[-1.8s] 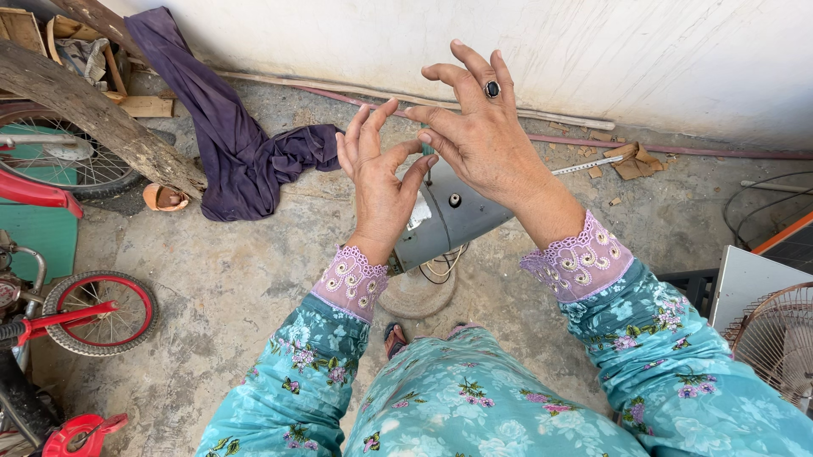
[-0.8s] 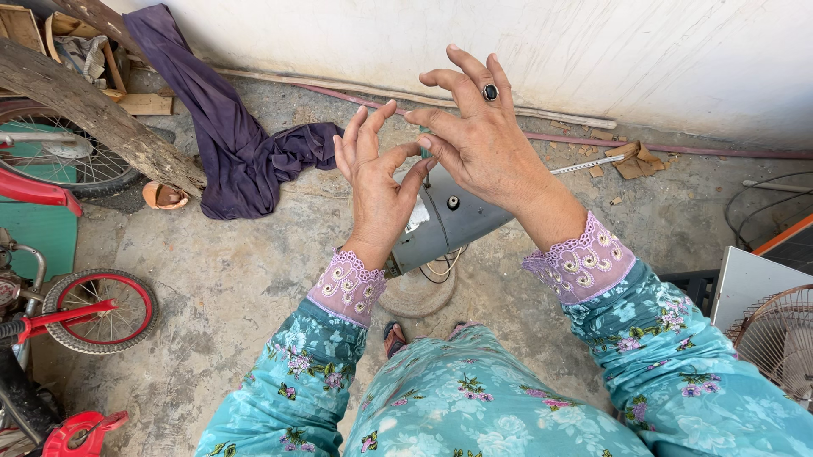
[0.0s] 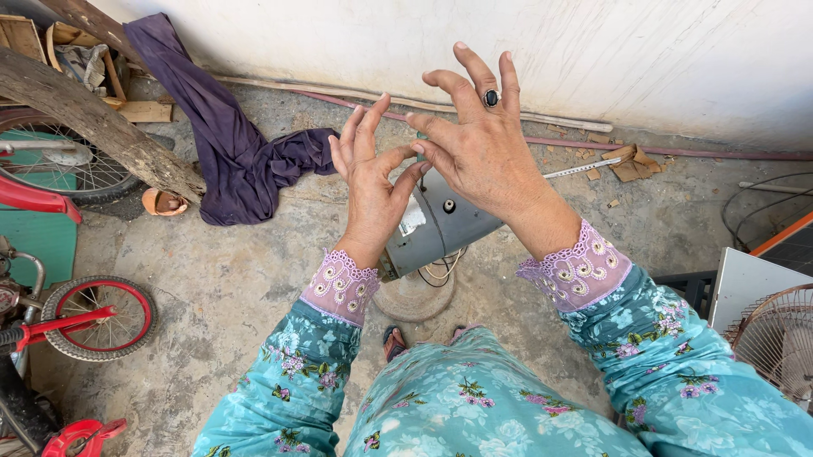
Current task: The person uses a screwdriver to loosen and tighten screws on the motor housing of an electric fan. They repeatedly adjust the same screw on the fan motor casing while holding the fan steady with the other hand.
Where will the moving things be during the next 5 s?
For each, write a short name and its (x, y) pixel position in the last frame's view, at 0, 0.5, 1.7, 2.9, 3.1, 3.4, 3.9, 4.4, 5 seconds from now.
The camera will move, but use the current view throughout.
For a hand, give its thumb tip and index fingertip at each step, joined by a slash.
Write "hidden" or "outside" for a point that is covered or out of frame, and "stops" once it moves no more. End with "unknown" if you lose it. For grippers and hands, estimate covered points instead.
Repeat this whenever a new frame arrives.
right hand: (413, 150)/(414, 128) (412, 150)/(414, 132) (414, 141)/(430, 137) stops

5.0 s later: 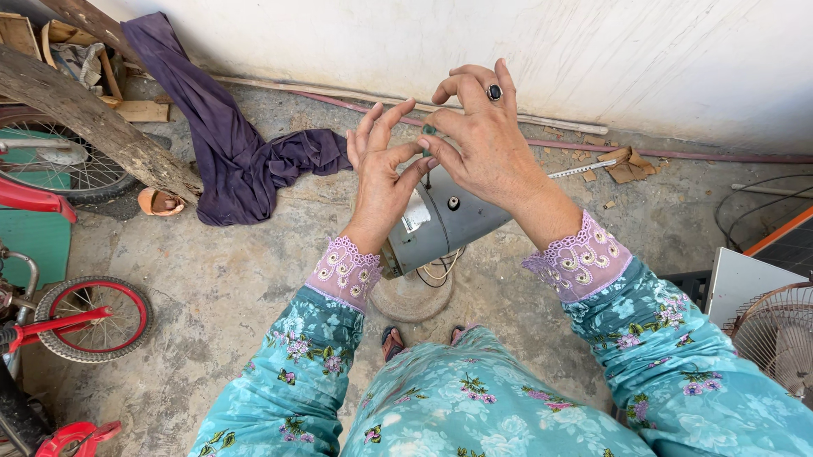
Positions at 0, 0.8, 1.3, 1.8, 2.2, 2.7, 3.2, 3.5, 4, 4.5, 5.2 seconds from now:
small green screwdriver: (428, 137) (429, 140) (431, 131) (426, 121) (506, 145) (649, 253) (778, 409) outside outside outside outside
left hand: (437, 166)/(435, 158) (436, 170)/(433, 162) (435, 167)/(431, 160) (427, 147)/(425, 141) (498, 164)/(500, 155) (625, 260)/(643, 250) (746, 405)/(770, 401) outside outside outside outside
right hand: (422, 144)/(429, 131) (421, 149)/(431, 137) (422, 142)/(439, 132) (418, 136)/(422, 115) (495, 158)/(505, 134) (634, 262)/(660, 240) (762, 417)/(796, 406) outside outside outside outside

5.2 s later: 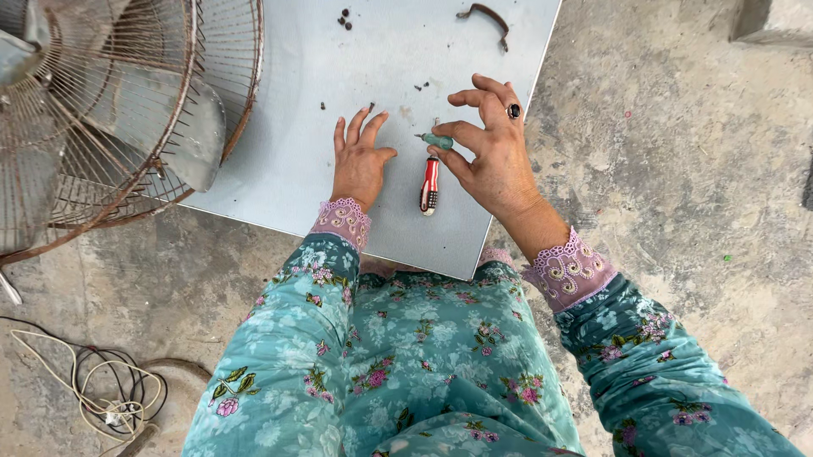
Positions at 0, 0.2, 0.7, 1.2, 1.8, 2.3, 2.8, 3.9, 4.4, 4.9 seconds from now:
small green screwdriver: (436, 140) (444, 130) (407, 136) (189, 220) outside outside outside outside outside outside
small dark screw: hidden (417, 140) (382, 154) (195, 222) outside outside outside outside hidden hidden
left hand: (387, 158)/(394, 162) (413, 147)/(417, 150) (384, 163)/(381, 156) (206, 229)/(193, 227) outside outside outside outside outside outside
right hand: (433, 154)/(438, 136) (441, 144)/(446, 125) (405, 149)/(408, 129) (191, 231)/(181, 216) outside outside outside outside outside outside

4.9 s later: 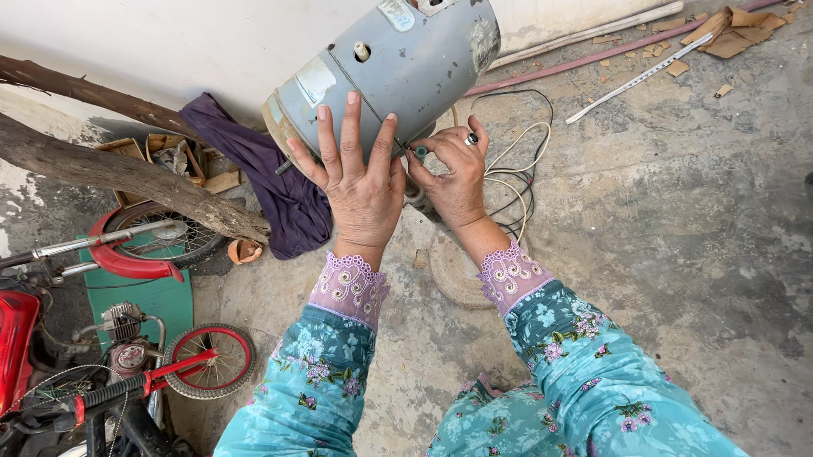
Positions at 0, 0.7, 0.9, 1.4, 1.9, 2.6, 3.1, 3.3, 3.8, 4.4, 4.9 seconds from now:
small green screwdriver: (418, 151) (419, 152) (421, 152) (430, 151) (434, 159) (436, 161) (441, 166) (440, 162) (440, 171) stops
left hand: (398, 156)/(396, 122) (399, 154)/(399, 123) (391, 159)/(399, 124) (395, 166)/(405, 128) (401, 169)/(406, 133) (406, 173)/(411, 138) (406, 171)/(411, 140) (406, 171)/(412, 138) (407, 174)/(414, 141) stops
right hand: (411, 156)/(416, 149) (409, 155)/(417, 150) (410, 155)/(418, 152) (418, 155)/(425, 158) (423, 160)/(432, 157) (427, 166)/(431, 166) stops

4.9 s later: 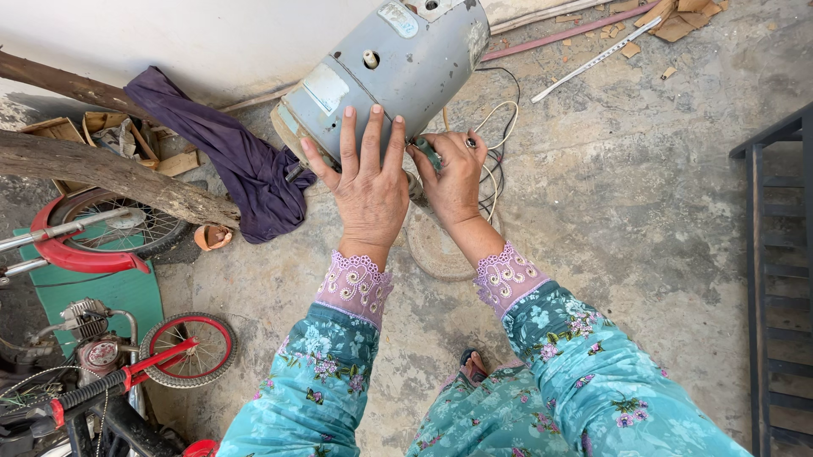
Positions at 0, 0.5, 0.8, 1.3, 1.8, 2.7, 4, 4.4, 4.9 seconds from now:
small green screwdriver: (428, 154) (427, 152) (432, 146) (462, 163) (444, 180) (429, 182) stops
left hand: (392, 161)/(400, 122) (392, 163)/(399, 123) (392, 164)/(400, 124) (411, 178)/(406, 170) (426, 179)/(430, 165) (415, 182)/(417, 171) (420, 181)/(421, 172) stops
right hand: (414, 150)/(420, 144) (415, 150)/(421, 144) (421, 149)/(424, 143) (461, 167)/(479, 156) (437, 184)/(461, 181) (429, 195)/(436, 183) stops

